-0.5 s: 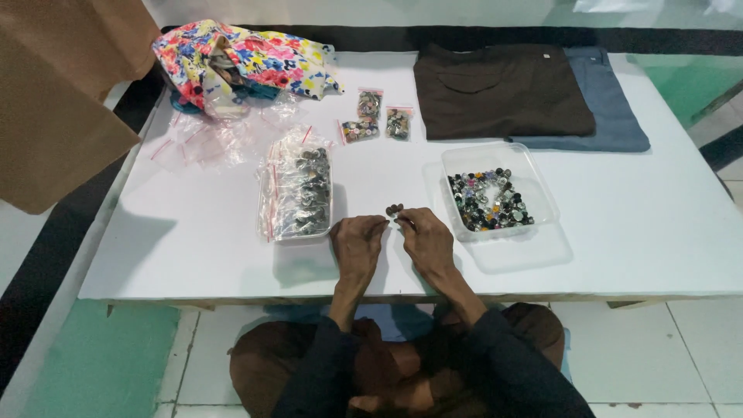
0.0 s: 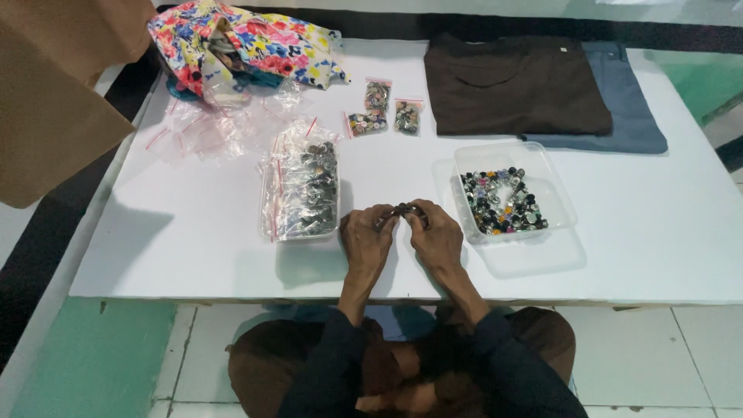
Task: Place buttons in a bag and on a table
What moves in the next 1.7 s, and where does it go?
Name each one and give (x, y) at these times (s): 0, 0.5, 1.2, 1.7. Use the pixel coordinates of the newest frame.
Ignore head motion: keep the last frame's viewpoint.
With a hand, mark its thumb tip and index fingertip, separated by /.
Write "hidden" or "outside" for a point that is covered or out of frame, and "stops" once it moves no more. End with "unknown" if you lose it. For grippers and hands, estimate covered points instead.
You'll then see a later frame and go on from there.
left hand: (392, 218)/(391, 210) (397, 216)/(391, 206) (439, 213)/(437, 202) (474, 200)/(491, 187)
right hand: (410, 216)/(413, 205) (410, 217)/(415, 202) (456, 222)/(454, 215) (502, 201)/(492, 197)

